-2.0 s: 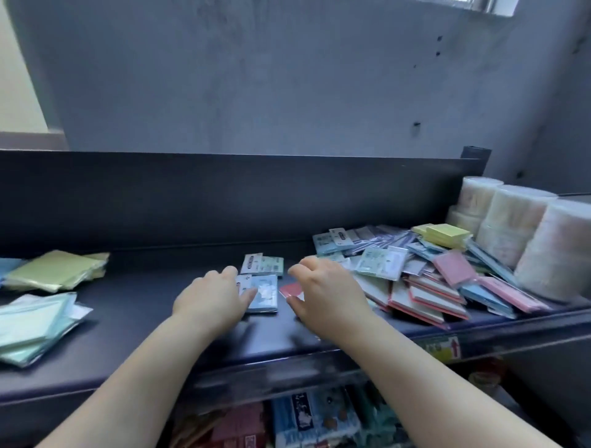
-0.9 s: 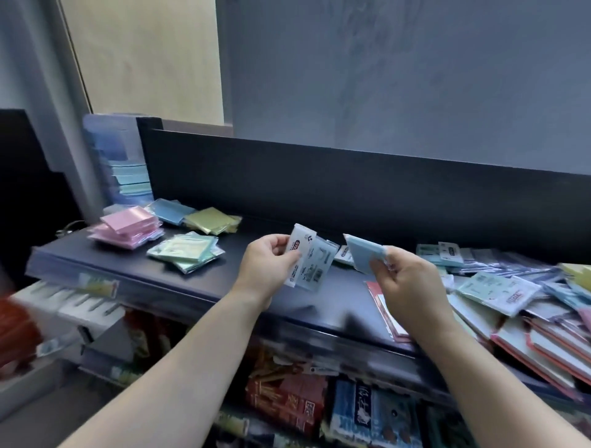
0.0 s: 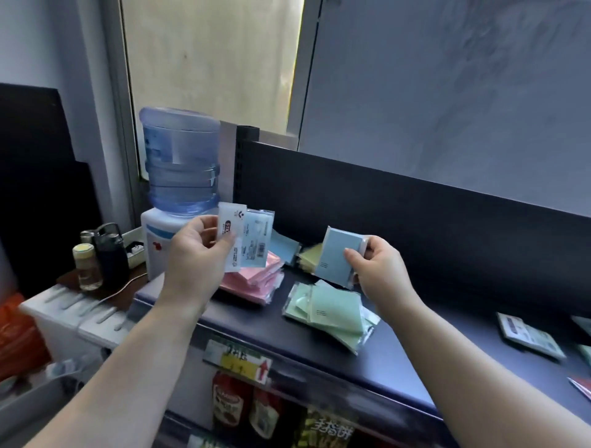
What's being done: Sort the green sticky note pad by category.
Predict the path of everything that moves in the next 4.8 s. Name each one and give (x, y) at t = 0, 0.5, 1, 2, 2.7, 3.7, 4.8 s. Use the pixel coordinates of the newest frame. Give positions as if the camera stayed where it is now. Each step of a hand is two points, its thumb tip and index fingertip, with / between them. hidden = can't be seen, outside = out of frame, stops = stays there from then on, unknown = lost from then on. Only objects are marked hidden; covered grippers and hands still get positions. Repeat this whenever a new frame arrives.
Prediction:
small blue sticky note pad: (247, 237) (220, 212) (263, 199) (275, 238) stops
small blue sticky note pad: (339, 256) (276, 230) (269, 240) hidden hidden hidden hidden
large blue sticky note pad: outside outside outside outside outside outside (248, 261)
green sticky note pad: outside outside outside outside outside outside (325, 290)
left hand: (233, 227)/(229, 220) (207, 203)/(203, 198) (255, 199)/(257, 195) (464, 316)/(470, 300) outside (579, 301)/(590, 300) (226, 258)/(228, 242)
right hand: (346, 249)/(347, 249) (282, 228)/(284, 227) (298, 233)/(302, 216) (491, 326)/(490, 310) outside outside (339, 281)/(336, 280)

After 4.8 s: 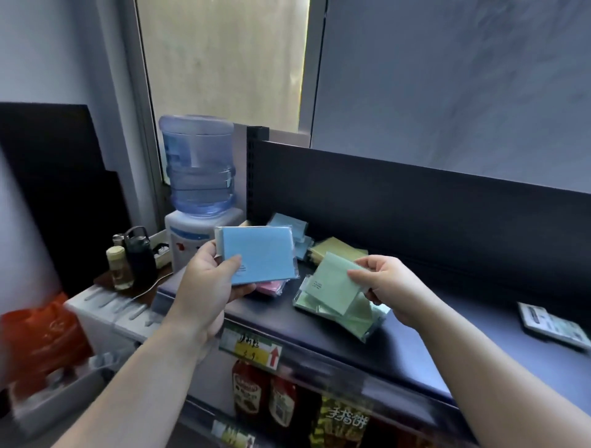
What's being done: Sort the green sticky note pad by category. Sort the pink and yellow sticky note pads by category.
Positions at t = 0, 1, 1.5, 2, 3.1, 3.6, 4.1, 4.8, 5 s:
large blue sticky note pad: (258, 254) (289, 215) (290, 224) stops
left hand: (238, 252)/(239, 237) (271, 210)/(279, 206) (279, 211)/(279, 185) (384, 282)/(393, 249) outside outside outside outside outside
right hand: (348, 272)/(346, 272) (294, 228)/(296, 207) (296, 229)/(298, 220) (399, 287)/(409, 264) outside outside outside outside outside

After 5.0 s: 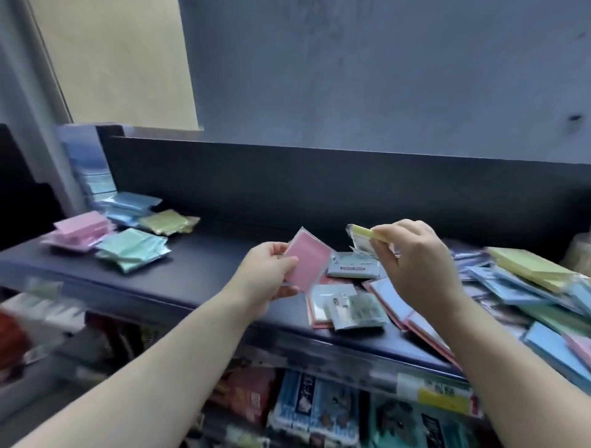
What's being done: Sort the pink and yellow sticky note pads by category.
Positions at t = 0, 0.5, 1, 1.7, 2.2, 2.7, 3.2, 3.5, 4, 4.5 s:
pink sticky note pad: (307, 260) (156, 246) (59, 210) (69, 217) (75, 221) stops
small yellow sticky note pad: (366, 235) (217, 226) (152, 210) (159, 218) stops
red-backed white note pad: (392, 300) (392, 300) (392, 300) (392, 300) (392, 300) (392, 300) (392, 300) (399, 290) (328, 236) (239, 230)
red-backed white note pad: (436, 332) (436, 332) (436, 332) (436, 332) (436, 332) (436, 332) (436, 332) (428, 319) (388, 245) (256, 226)
left hand: (294, 258)/(298, 251) (144, 245)/(146, 231) (49, 209)/(46, 196) (89, 205)/(92, 193) (202, 227)/(212, 217) (310, 261)/(317, 247) (397, 289)/(370, 285) (392, 279)/(381, 281) (308, 227)/(313, 229) (224, 231)/(240, 226)
right hand: (377, 237)/(373, 236) (213, 226)/(212, 223) (145, 214)/(147, 208) (153, 217)/(159, 212) (235, 234)/(243, 224) (338, 262)/(341, 251) (427, 290)/(430, 273) (409, 334)/(422, 295) (388, 256)/(391, 270) (239, 247)/(237, 240)

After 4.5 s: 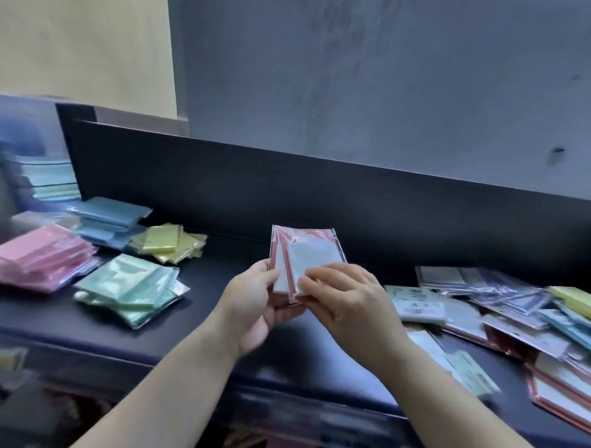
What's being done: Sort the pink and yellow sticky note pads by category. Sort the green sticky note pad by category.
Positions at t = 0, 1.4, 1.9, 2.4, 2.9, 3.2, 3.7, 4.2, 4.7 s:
red-backed white note pad: (288, 263) (240, 263) stops
red-backed white note pad: (313, 260) (258, 258) stops
green sticky note pad: (348, 286) (348, 286) (353, 291) (316, 274) (223, 271) (60, 238) (72, 234) (138, 269) (122, 265)
green sticky note pad: (416, 304) (416, 304) (402, 301) (390, 263) (299, 262) (184, 258) (134, 273) hidden hidden
left hand: (279, 268)/(298, 262) (351, 293)/(357, 270) (340, 300)/(340, 287) (306, 278)/(300, 264) (200, 254)/(181, 248) (23, 221)/(0, 222) (55, 212)/(62, 214) (134, 240)/(141, 220) (277, 291)/(286, 266)
right hand: (308, 292)/(305, 283) (398, 295)/(388, 278) (428, 318)/(423, 315) (406, 268)/(403, 268) (315, 260)/(307, 255) (199, 250)/(192, 246) (138, 257)/(156, 253) (192, 259)/(191, 260) (314, 296)/(310, 295)

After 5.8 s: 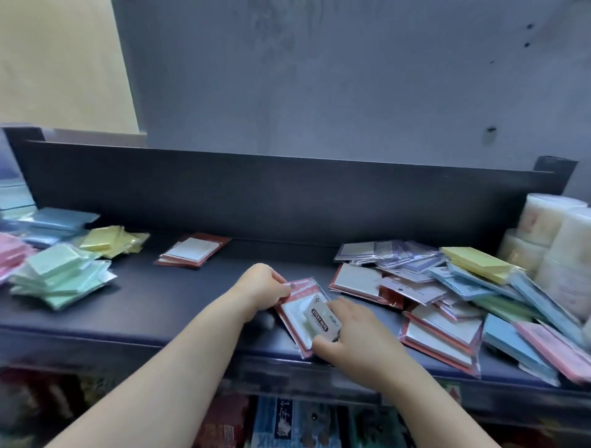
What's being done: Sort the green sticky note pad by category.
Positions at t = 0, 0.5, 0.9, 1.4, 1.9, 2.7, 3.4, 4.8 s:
green sticky note pad: (322, 319) (296, 296) (241, 276) (189, 260) (99, 239) (65, 251) stops
red-backed white note pad: (299, 314) (263, 290) (193, 253) (187, 252) stops
purple-backed note pad: (358, 251) (358, 251) (358, 251) (358, 251) (358, 251) (358, 251) (358, 251) (350, 239)
large yellow sticky note pad: (477, 261) (477, 261) (477, 261) (477, 261) (477, 261) (477, 261) (477, 261) (400, 232)
left hand: (289, 291)/(289, 299) (243, 270)/(245, 264) (173, 233)/(182, 233) (177, 215)/(178, 206) (89, 223)/(96, 216) (105, 225)/(111, 215) (326, 274)/(327, 252) (332, 236)/(338, 233)
right hand: (315, 333)/(318, 311) (275, 313)/(282, 282) (238, 264)/(239, 245) (182, 237)/(186, 251) (98, 235)/(103, 234) (134, 243)/(136, 242) (348, 277)/(354, 260) (420, 242)/(421, 249)

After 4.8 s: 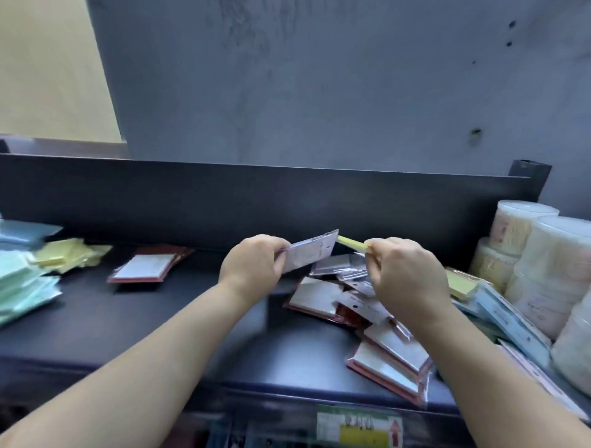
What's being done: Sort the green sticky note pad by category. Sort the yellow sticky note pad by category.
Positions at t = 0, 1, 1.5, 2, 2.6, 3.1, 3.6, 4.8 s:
purple-backed note pad: (307, 251) (117, 309) (95, 319) stops
large yellow sticky note pad: (355, 245) (127, 247) (70, 244) (59, 241) stops
purple-backed note pad: hidden (342, 263) (342, 263) (342, 263) (342, 263) (342, 263) (342, 263) (330, 248)
yellow sticky note pad: (461, 283) (461, 283) (461, 283) (461, 283) (461, 283) (461, 283) (461, 283) (364, 261)
left hand: (282, 250)/(291, 246) (63, 330)/(89, 323) outside/(18, 288) outside/(17, 275) (16, 272)/(35, 263) (176, 292)/(186, 278) (327, 284)/(330, 263) (298, 248)/(306, 247)
right hand: (372, 256)/(373, 263) (129, 254)/(125, 247) (68, 246)/(67, 239) (64, 245)/(59, 239) (92, 254)/(80, 237) (218, 280)/(221, 263) (385, 293)/(381, 275) (389, 278)/(388, 280)

